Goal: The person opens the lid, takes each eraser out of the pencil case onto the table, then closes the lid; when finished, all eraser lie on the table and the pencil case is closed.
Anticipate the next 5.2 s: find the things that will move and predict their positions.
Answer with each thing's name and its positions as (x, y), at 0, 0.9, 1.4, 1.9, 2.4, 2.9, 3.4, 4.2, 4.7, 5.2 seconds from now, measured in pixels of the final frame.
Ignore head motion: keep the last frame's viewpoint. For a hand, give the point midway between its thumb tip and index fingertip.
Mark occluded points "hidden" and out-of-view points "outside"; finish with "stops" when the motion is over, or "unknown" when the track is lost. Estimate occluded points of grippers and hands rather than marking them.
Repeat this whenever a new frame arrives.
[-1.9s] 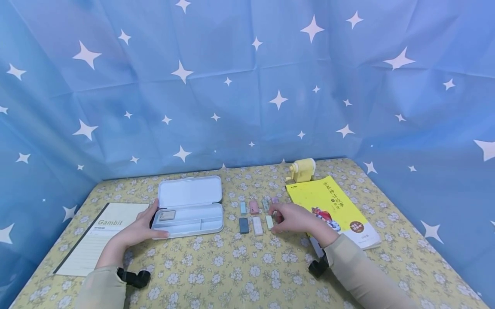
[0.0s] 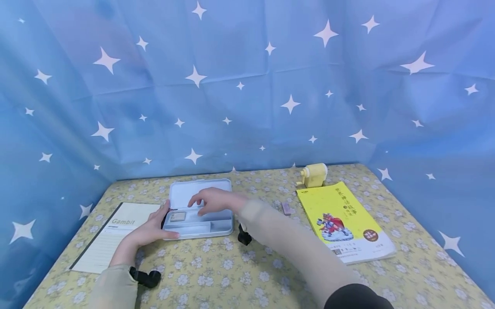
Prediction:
gray-beige eraser: (178, 217) (178, 217) (178, 217) (179, 217) (180, 217) (187, 214) (196, 209) (217, 206) (236, 208) (257, 212)
right hand: (199, 212) (185, 218) (185, 219) (185, 219) (186, 219) (191, 216) (200, 211) (220, 208) (239, 210) (260, 215)

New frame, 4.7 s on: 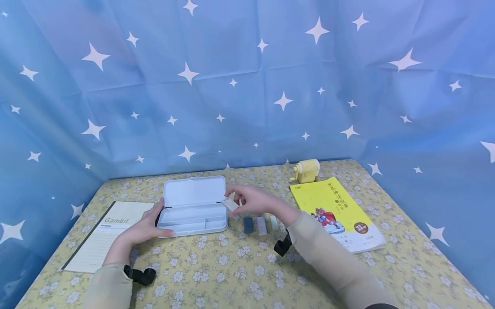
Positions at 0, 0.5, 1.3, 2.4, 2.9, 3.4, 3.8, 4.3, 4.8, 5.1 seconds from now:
gray-beige eraser: (230, 204) (251, 208) (280, 209) (284, 218) (285, 219) (285, 221) hidden hidden hidden hidden
right hand: (233, 206) (254, 211) (283, 212) (289, 222) (289, 222) (271, 196) (244, 177) (228, 169) (227, 171) (226, 174)

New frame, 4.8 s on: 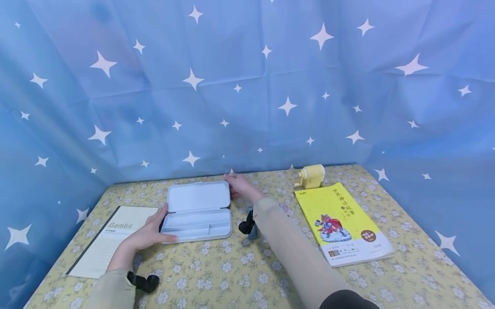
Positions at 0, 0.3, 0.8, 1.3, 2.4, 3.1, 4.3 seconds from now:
left hand: (178, 220) (178, 219) (178, 219) (177, 219) (171, 206) (179, 222) unknown
right hand: (231, 176) (230, 179) (229, 180) (230, 177) (221, 207) (222, 223) unknown

